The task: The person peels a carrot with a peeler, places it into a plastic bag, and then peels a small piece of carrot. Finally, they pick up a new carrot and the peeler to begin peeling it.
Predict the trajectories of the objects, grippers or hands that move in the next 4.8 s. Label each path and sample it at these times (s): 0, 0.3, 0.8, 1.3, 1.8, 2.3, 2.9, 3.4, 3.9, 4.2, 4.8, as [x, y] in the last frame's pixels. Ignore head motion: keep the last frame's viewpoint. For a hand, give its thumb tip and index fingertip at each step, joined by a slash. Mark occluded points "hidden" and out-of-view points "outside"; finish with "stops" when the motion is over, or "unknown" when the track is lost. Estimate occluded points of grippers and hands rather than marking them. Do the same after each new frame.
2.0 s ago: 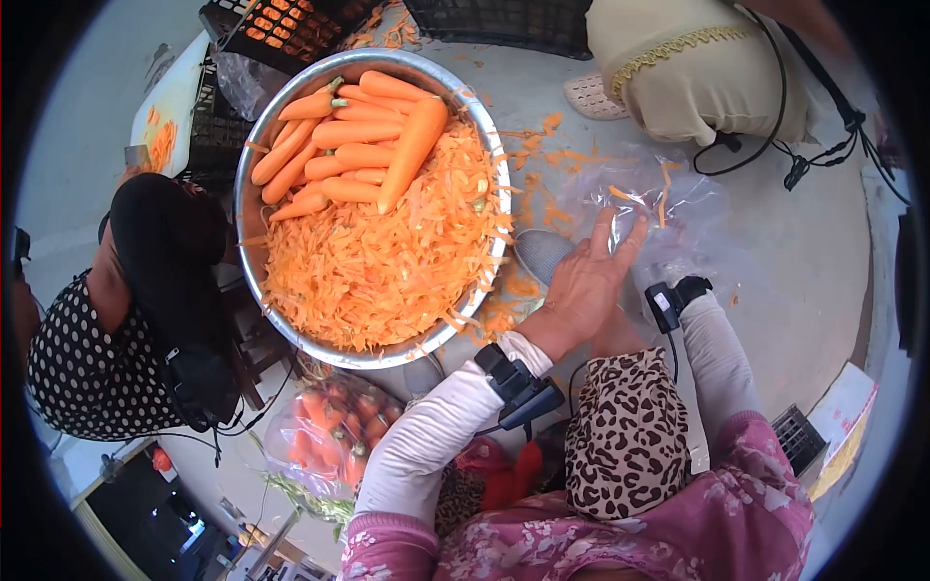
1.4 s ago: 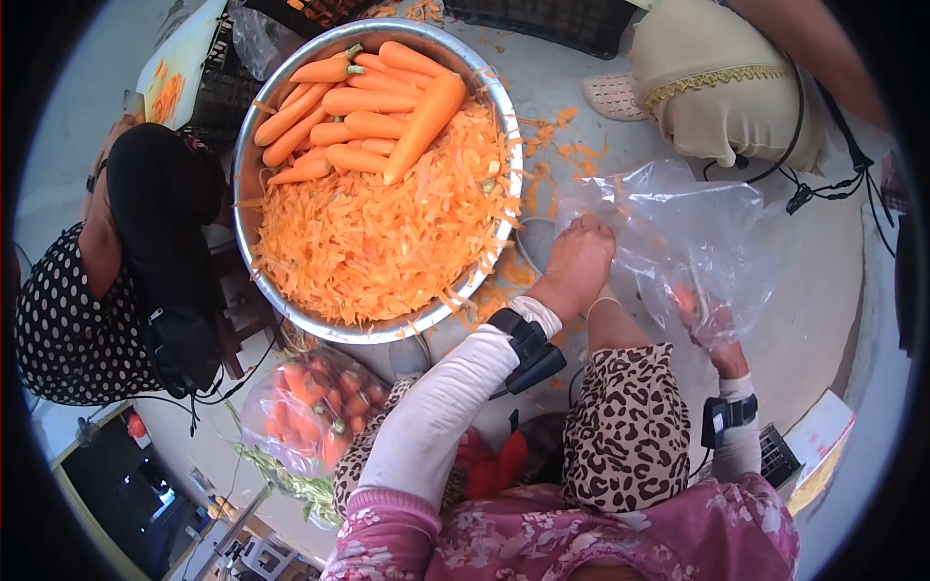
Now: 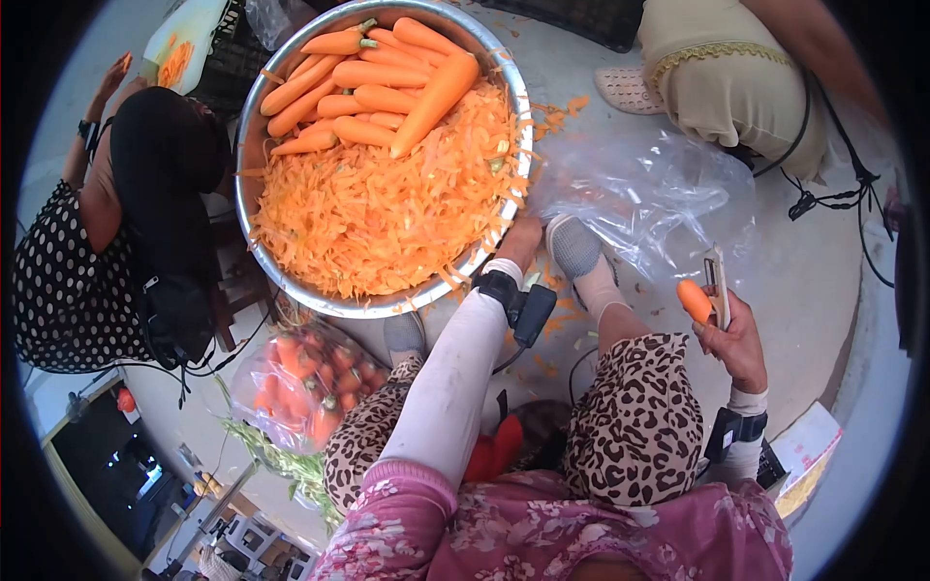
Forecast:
short carrot piece: [696, 302] [687, 299] [696, 282] [452, 576] outside [209, 437] [215, 441] [205, 402] [220, 398] [228, 404] [208, 398]
metal vegetable peeler: [718, 286] [711, 282] [735, 256] outside hidden [153, 427] [196, 411] [212, 438] [220, 433] [218, 368] [241, 334]
left hand: [534, 215]/[542, 218] [532, 230]/[530, 238] [587, 312]/[574, 309] [264, 499]/[271, 468] outside/[240, 570] [173, 421]/[209, 426] [176, 431]/[207, 417] [184, 399]/[200, 398] [201, 398]/[212, 395] [199, 402]/[222, 380] [187, 405]/[200, 373]
right hand: [696, 328]/[698, 297] [689, 325]/[691, 293] [705, 334]/[709, 275] outside/[508, 572] outside [196, 486]/[218, 443] [232, 458]/[253, 438] [245, 474]/[255, 449] [262, 460]/[260, 441] [257, 402]/[266, 379] [293, 378]/[305, 352]

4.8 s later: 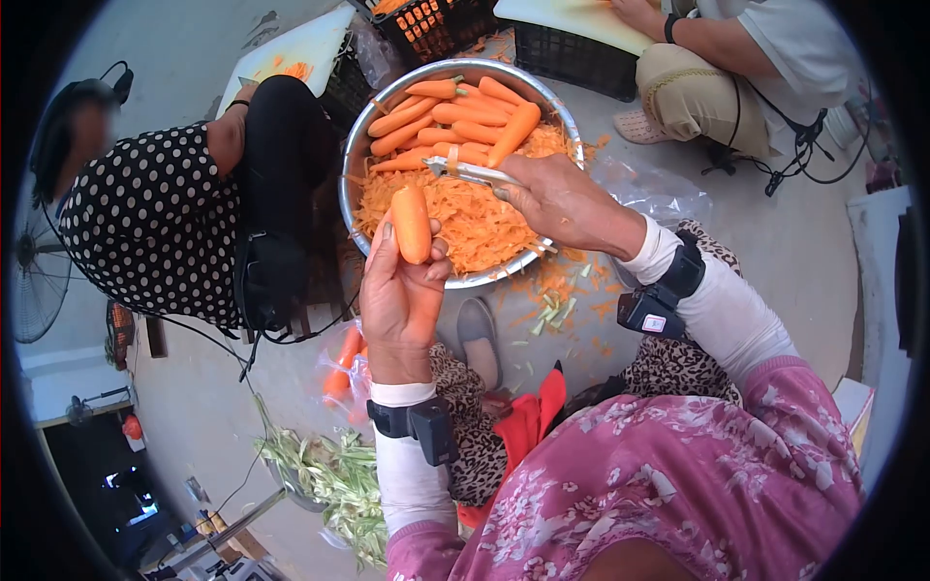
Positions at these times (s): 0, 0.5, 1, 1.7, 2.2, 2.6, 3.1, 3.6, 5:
short carrot piece: [411, 224] [416, 214] [431, 226] [409, 224] [425, 229] [398, 233] [403, 226] [417, 232] [412, 231]
metal vegetable peeler: [471, 171] [440, 226] [472, 186] [429, 245] [463, 196] [428, 228] [421, 236] [464, 185] [431, 240]
left hand: [386, 228]/[411, 205] [390, 221]/[407, 200] [402, 226]/[428, 204] [380, 226]/[402, 207] [397, 224]/[421, 204] [370, 231]/[388, 211] [371, 224]/[391, 208] [395, 227]/[417, 204] [386, 229]/[408, 208]
right hand: [505, 196]/[512, 185] [485, 241]/[491, 227] [507, 202]/[514, 194] [479, 254]/[480, 240] [496, 205]/[506, 200] [470, 241]/[478, 231] [468, 243]/[468, 228] [498, 200]/[507, 195] [483, 246]/[480, 234]

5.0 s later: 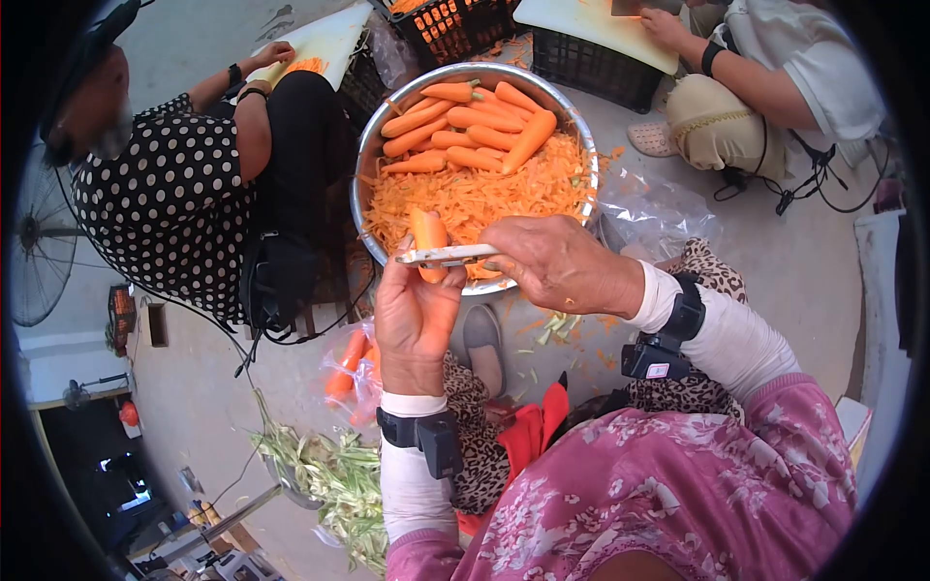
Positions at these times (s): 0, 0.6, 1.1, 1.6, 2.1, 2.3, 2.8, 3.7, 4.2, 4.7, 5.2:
metal vegetable peeler: [449, 254] [473, 194] [452, 250] [454, 249] [464, 233] [465, 222] [464, 230] [490, 181] [459, 251] [488, 172] [459, 258]
left hand: [404, 241]/[426, 219] [399, 242]/[418, 208] [405, 241]/[417, 209] [409, 239]/[417, 199] [417, 247]/[426, 204] [425, 252]/[430, 207] [407, 244]/[407, 202] [428, 258]/[433, 204] [420, 247]/[410, 200] [421, 254]/[412, 204] [421, 256]/[416, 207]
right hand: [502, 264]/[499, 251] [512, 224]/[519, 213] [505, 266]/[507, 248] [511, 260]/[499, 240] [515, 251]/[516, 237] [515, 235]/[517, 223] [514, 248]/[507, 231] [527, 211]/[532, 202] [514, 260]/[497, 241] [524, 210]/[522, 192] [513, 268]/[498, 249]

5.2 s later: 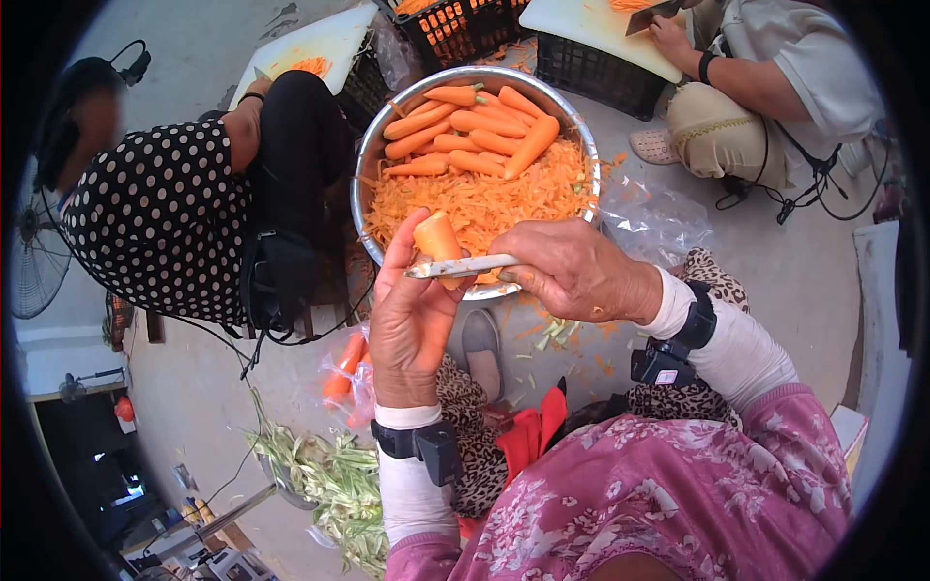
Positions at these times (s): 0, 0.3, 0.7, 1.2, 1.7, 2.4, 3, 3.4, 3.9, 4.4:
short carrot piece: [440, 245] [452, 260] [444, 248] [451, 257] [441, 239] [454, 253] [442, 249] [441, 251] [450, 267] [451, 261]
metal vegetable peeler: [462, 266] [474, 214] [458, 258] [465, 241] [460, 248] [479, 205] [465, 239] [466, 245] [472, 213] [466, 248]
left hand: [425, 264]/[419, 213] [438, 267]/[432, 214] [440, 266]/[420, 214] [460, 276]/[432, 217] [430, 255]/[416, 207] [460, 274]/[435, 210] [438, 269]/[422, 214] [436, 271]/[417, 211] [442, 292]/[443, 220] [445, 278]/[434, 219]
right hand: [516, 277]/[502, 258] [524, 238]/[518, 222] [514, 266]/[503, 248] [521, 252]/[514, 236] [514, 260]/[501, 243] [529, 224]/[526, 210] [518, 250]/[517, 236] [516, 256]/[509, 240] [519, 236]/[522, 224] [515, 260]/[513, 244]

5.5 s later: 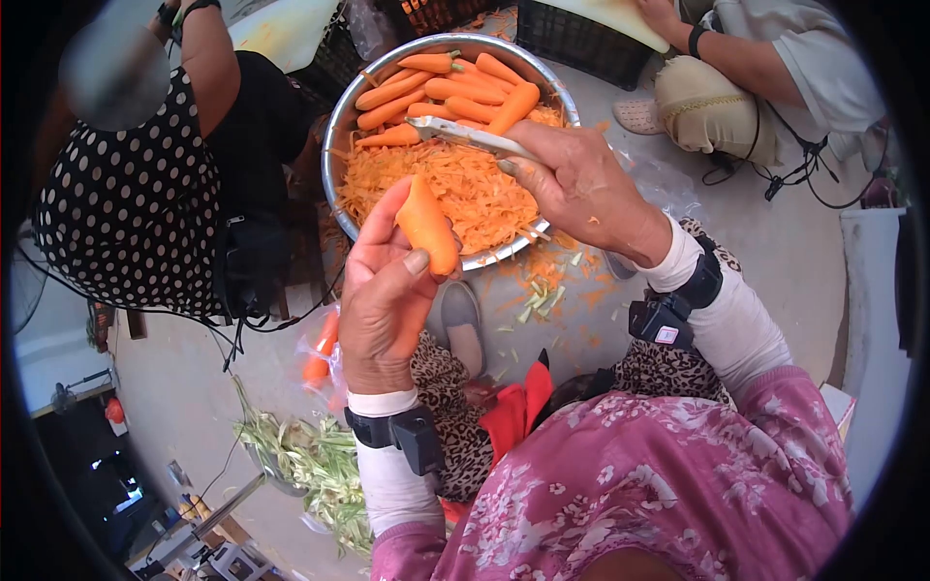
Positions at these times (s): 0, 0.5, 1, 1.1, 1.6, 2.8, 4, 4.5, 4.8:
short carrot piece: [429, 228] [434, 234] [418, 221] [422, 222] [426, 215] [453, 220] [432, 209] [434, 227] [445, 237]
metal vegetable peeler: [468, 135] [475, 130] [451, 197] [462, 173] [446, 232] [480, 132] [456, 167] [445, 197] [479, 154]
left hand: [421, 258]/[411, 184] [426, 267]/[420, 186] [430, 252]/[414, 185] [439, 259]/[421, 189] [452, 253]/[419, 191] [471, 262]/[428, 187] [430, 209]/[434, 183] [455, 229]/[442, 203] [465, 253]/[453, 218]
right hand: [516, 176]/[508, 159] [512, 176]/[508, 158] [507, 224]/[499, 206] [513, 208]/[512, 191] [509, 240]/[496, 224] [480, 182]/[479, 188] [472, 216]/[468, 184] [488, 211]/[491, 199] [516, 172]/[527, 167]

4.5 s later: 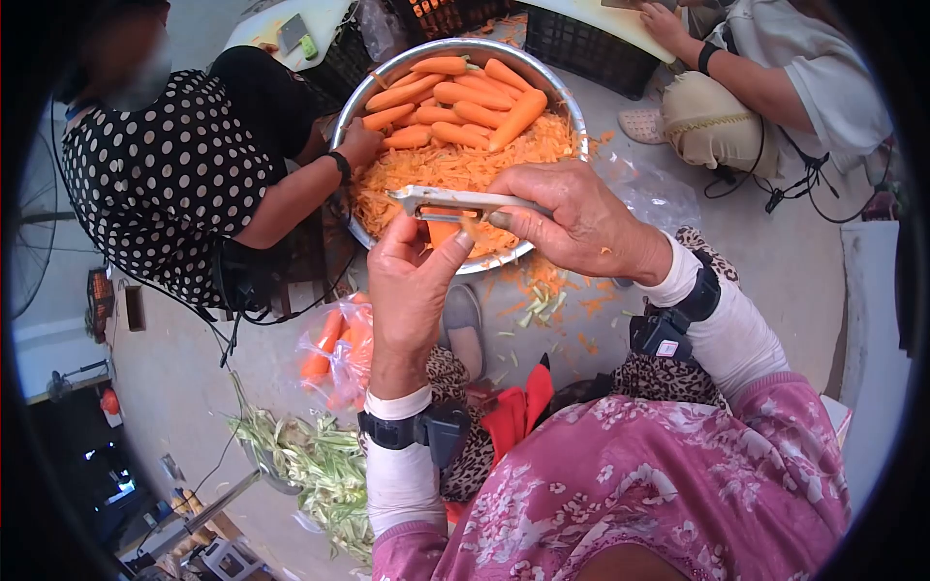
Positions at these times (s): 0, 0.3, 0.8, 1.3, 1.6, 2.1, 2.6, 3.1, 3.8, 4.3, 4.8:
short carrot piece: [446, 229] [457, 239] [446, 246] [451, 228] [450, 230] [457, 221] [461, 222] [449, 208] [440, 206] [438, 190] [451, 172]
metal vegetable peeler: [459, 200] [491, 159] [474, 176] [479, 185] [466, 210] [473, 192] [498, 186] [487, 196] [490, 218] [475, 123] [467, 132]
left hand: [466, 232]/[454, 206] [476, 256]/[466, 221] [461, 258]/[457, 223] [466, 247]/[456, 198] [462, 247]/[461, 213] [484, 232]/[470, 208] [474, 232]/[465, 201] [462, 220]/[456, 197] [449, 215]/[445, 195] [443, 200]/[442, 172] [435, 165]/[449, 143]
right hand: [501, 216]/[504, 204] [527, 178]/[537, 174] [520, 190]/[513, 178] [517, 215]/[509, 201] [522, 215]/[506, 194] [519, 201]/[524, 192] [549, 199]/[547, 191] [520, 223]/[502, 196] [515, 235]/[488, 193] [506, 175]/[488, 149] [474, 188]/[482, 157]

